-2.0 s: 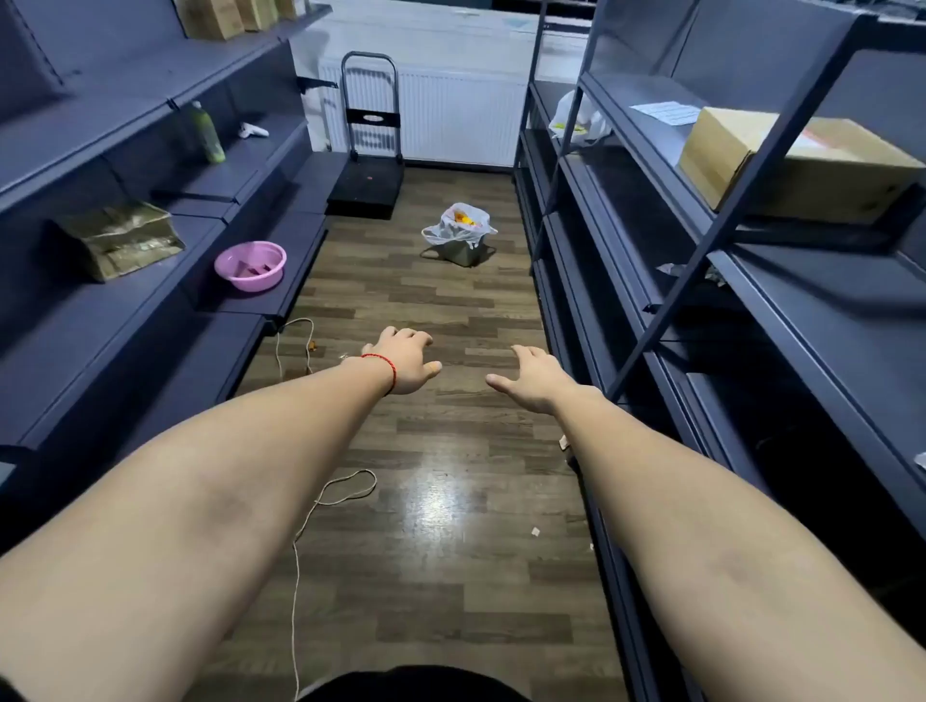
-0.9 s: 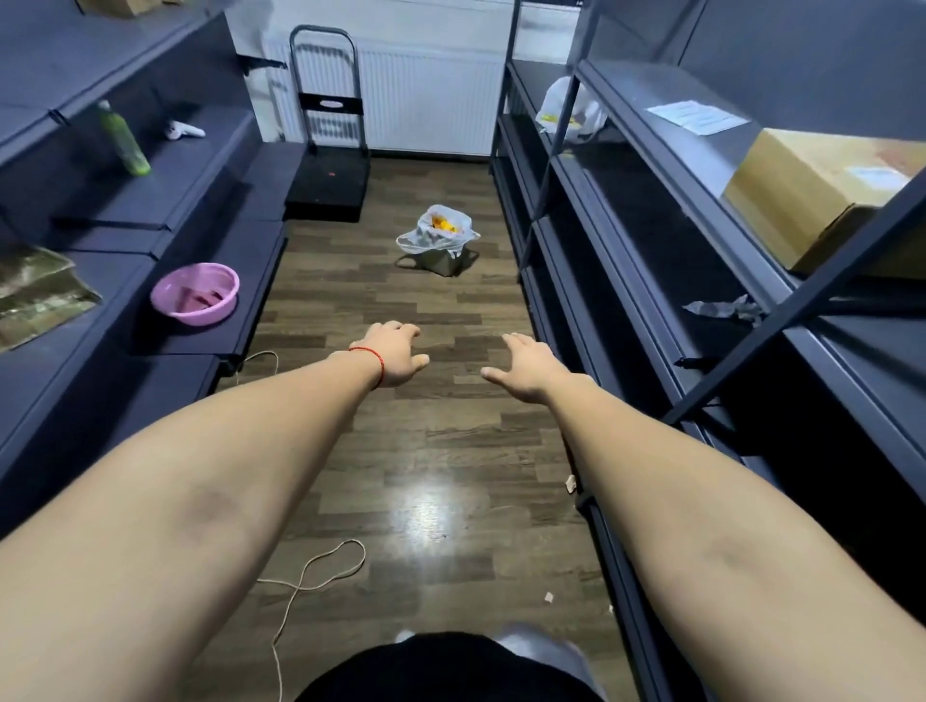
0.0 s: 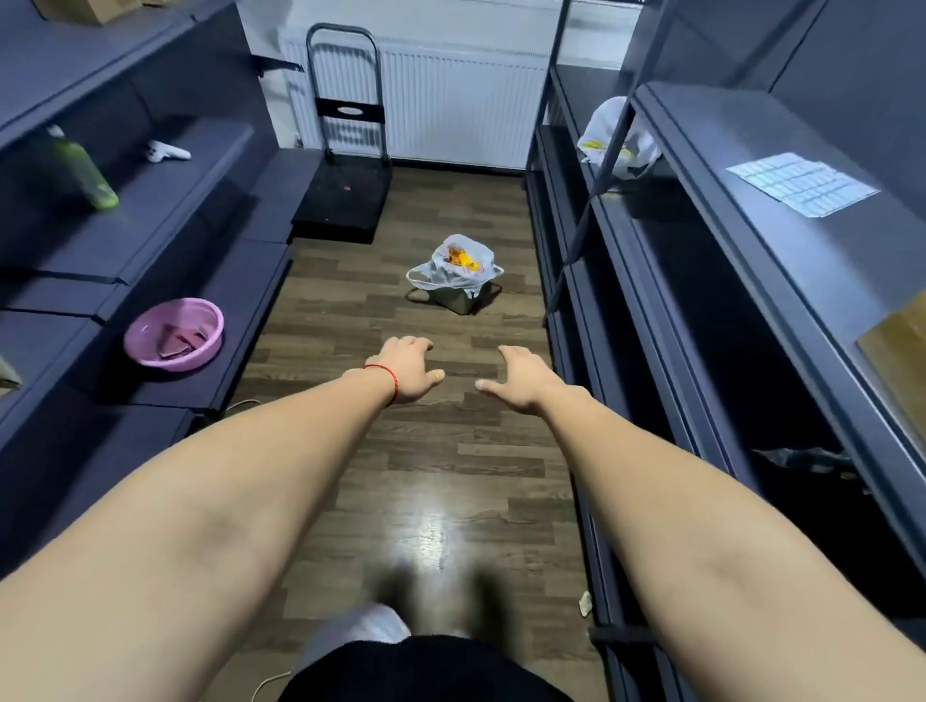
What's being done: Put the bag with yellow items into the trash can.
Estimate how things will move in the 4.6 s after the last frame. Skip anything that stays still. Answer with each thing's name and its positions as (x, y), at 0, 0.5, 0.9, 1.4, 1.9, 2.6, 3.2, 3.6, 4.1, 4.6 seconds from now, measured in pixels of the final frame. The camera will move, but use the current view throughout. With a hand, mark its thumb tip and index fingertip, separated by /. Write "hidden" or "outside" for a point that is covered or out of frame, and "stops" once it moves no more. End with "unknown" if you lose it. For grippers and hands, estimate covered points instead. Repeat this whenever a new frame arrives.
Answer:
white plastic bag with yellow scraps: (457, 266) (457, 266) (457, 266) (457, 266) (457, 266) (457, 266) (457, 266) (461, 272) (460, 251) (463, 221)
left hand: (442, 373)/(425, 345) (434, 277)/(420, 259) (431, 231)/(422, 216) (454, 197)/(442, 185) (460, 170)/(450, 161) (449, 172)/(443, 166) (434, 255)/(431, 252) (426, 277)/(422, 275) (428, 254)/(421, 251) (449, 221)/(441, 213)
right hand: (476, 381)/(503, 344) (457, 287)/(480, 265) (455, 232)/(479, 220) (468, 195)/(483, 191) (477, 170)/(487, 169) (482, 169)/(489, 169) (499, 250)/(500, 251) (493, 280)/(498, 271) (495, 250)/(496, 251) (484, 219)/(483, 219)

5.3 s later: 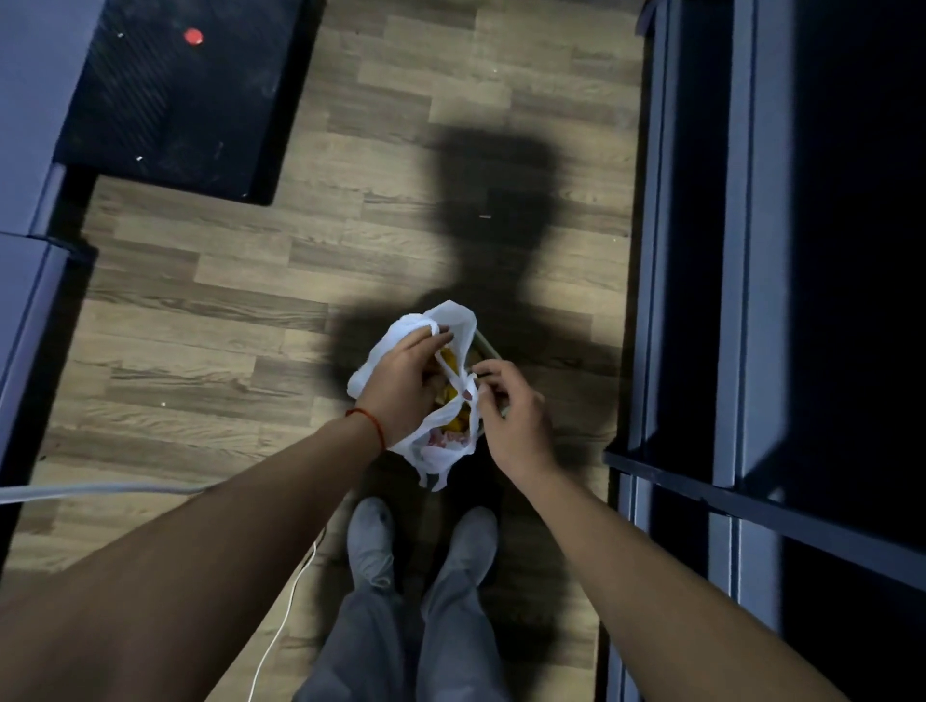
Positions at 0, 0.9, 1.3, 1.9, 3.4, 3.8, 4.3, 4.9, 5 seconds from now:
left hand: (449, 377)/(447, 332) (479, 418)/(456, 382) (426, 408)/(438, 388) (438, 415)/(455, 390) (416, 399)/(421, 386) (409, 405)/(415, 371) (403, 395)/(400, 366) (353, 408)/(346, 388) (351, 406)/(344, 389)
right hand: (482, 386)/(471, 369) (471, 361)/(470, 355) (472, 388)/(474, 383) (431, 463)/(423, 446) (436, 405)/(432, 406) (467, 373)/(466, 358) (518, 364)/(515, 351) (574, 386)/(576, 371) (576, 387)/(576, 370)

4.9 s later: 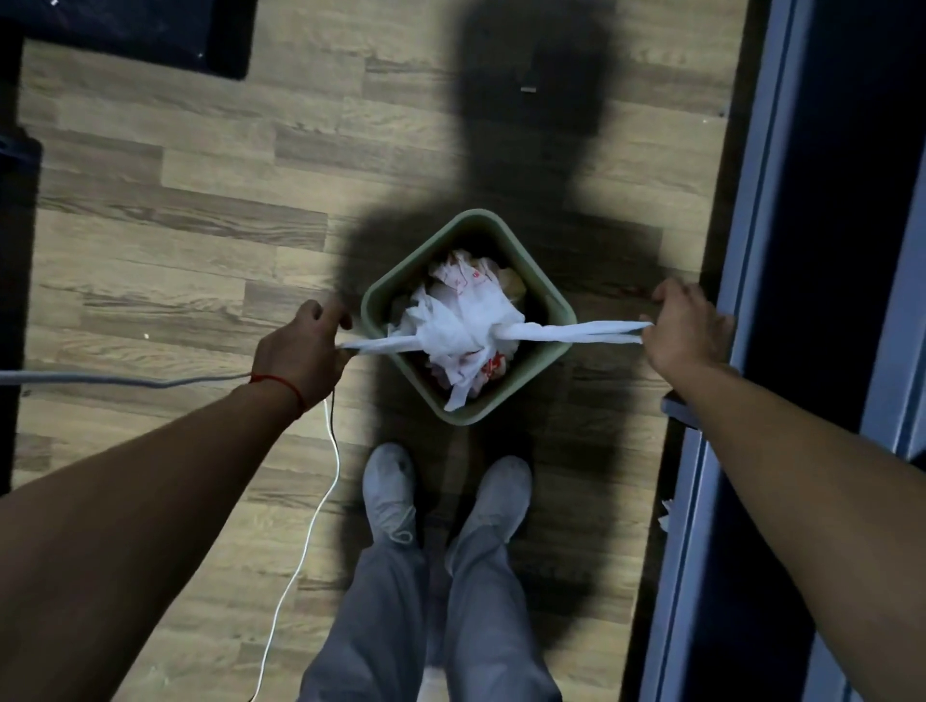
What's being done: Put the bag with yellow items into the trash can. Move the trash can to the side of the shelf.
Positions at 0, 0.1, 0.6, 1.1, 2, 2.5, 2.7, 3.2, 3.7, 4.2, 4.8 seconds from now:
white plastic bag with yellow scraps: (463, 327) (462, 327) (460, 331) (452, 323) (406, 419) hidden hidden hidden hidden hidden hidden
left hand: (355, 349)/(345, 322) (351, 347)/(342, 323) (435, 367)/(419, 397) (482, 374)/(476, 381) (293, 349)/(275, 269) unknown
right hand: (656, 322)/(661, 302) (660, 325)/(661, 301) (528, 396)/(510, 416) (473, 374)/(488, 332) (433, 277)/(613, 60) unknown

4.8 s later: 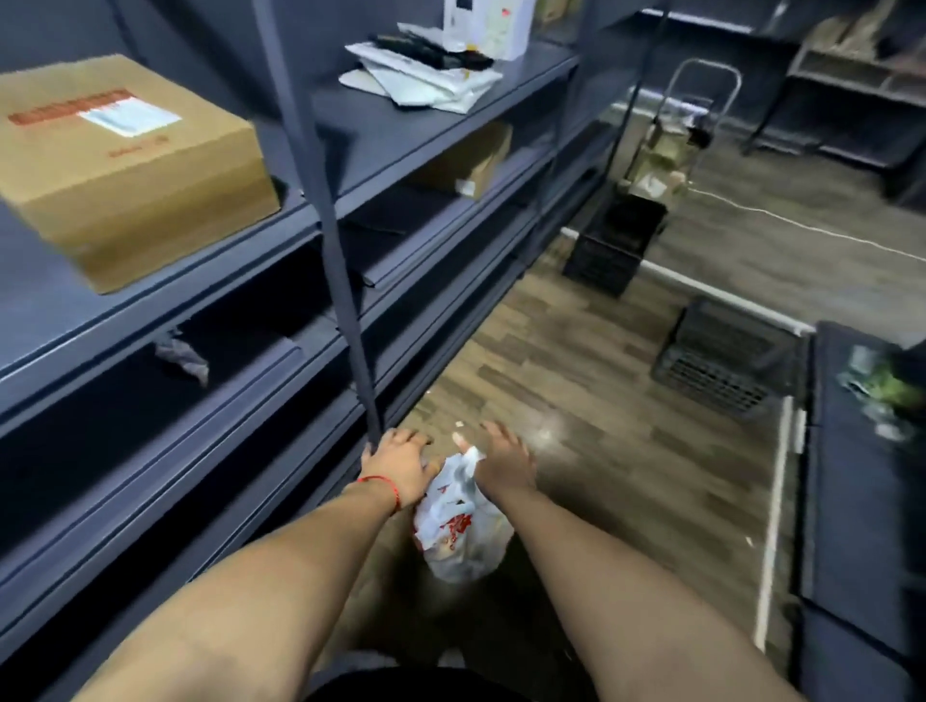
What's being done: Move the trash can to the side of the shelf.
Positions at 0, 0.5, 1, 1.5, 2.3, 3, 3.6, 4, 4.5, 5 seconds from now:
white plastic bag with yellow scraps: (460, 521) (556, 429) (583, 369) (638, 331) (735, 285) (782, 238) (783, 245) (744, 280) (735, 284) (778, 218)
left hand: (439, 456)/(430, 441) (549, 381)/(545, 368) (599, 317)/(598, 312) (655, 292)/(652, 288) (746, 251)/(738, 252) (781, 219)/(772, 222) (781, 233)/(770, 237) (739, 270)/(730, 271) (732, 268)/(724, 269) (757, 204)/(744, 207)
right hand: (476, 454)/(481, 423) (583, 377)/(599, 358) (638, 334)/(652, 325) (673, 281)/(690, 299) (763, 247)/(770, 264) (809, 224)/(813, 230) (798, 240)/(793, 247) (750, 276)/(748, 282) (750, 284)/(753, 281) (770, 198)/(772, 199)

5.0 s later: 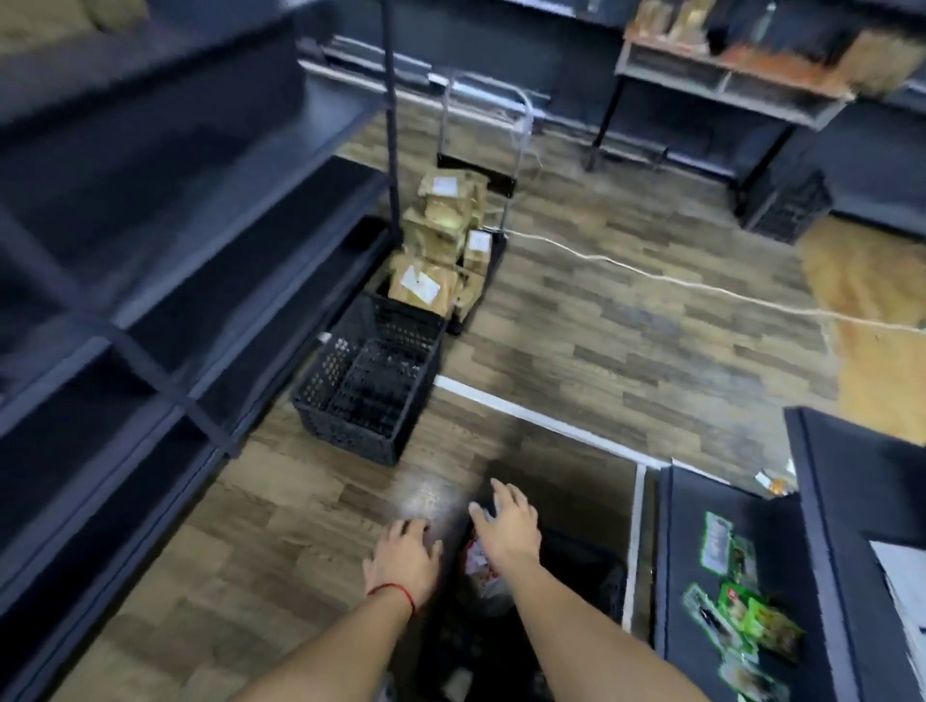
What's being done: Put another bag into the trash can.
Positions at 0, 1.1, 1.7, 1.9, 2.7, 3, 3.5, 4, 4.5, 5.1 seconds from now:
right hand: (475, 504)/(494, 478) outside unknown

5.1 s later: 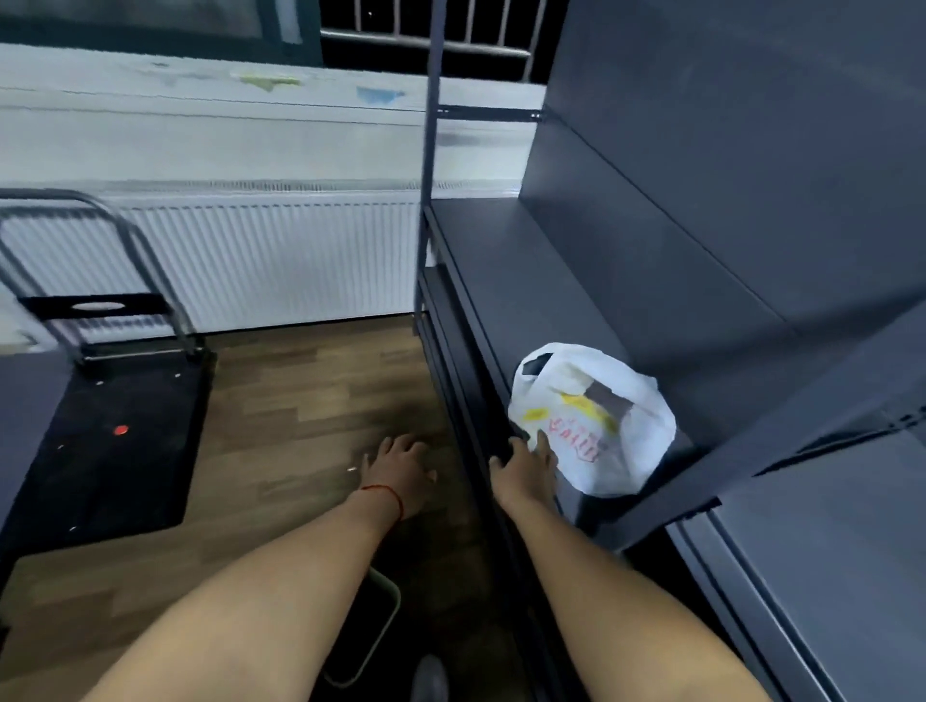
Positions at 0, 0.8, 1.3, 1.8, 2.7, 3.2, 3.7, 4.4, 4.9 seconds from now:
empty white plastic bag with yellow and red print: (590, 420) (580, 391) (400, 416) (315, 580) (334, 618) (341, 605) (340, 600) (342, 620) (340, 611)
left hand: (433, 470)/(427, 443) (544, 398)/(536, 386) (372, 446)/(359, 435) (281, 604)/(264, 593) (310, 599)/(304, 590) (326, 607)/(322, 584) (323, 576)/(318, 574) (322, 569)/(316, 561) (317, 537)/(319, 530)
right hand: (496, 457)/(511, 438) (589, 418)/(604, 429) (427, 423)/(443, 414) (345, 571)/(358, 563) (364, 633)/(379, 631) (362, 643)/(376, 638) (379, 594)/(379, 596) (400, 590)/(402, 593) (393, 578)/(402, 581)

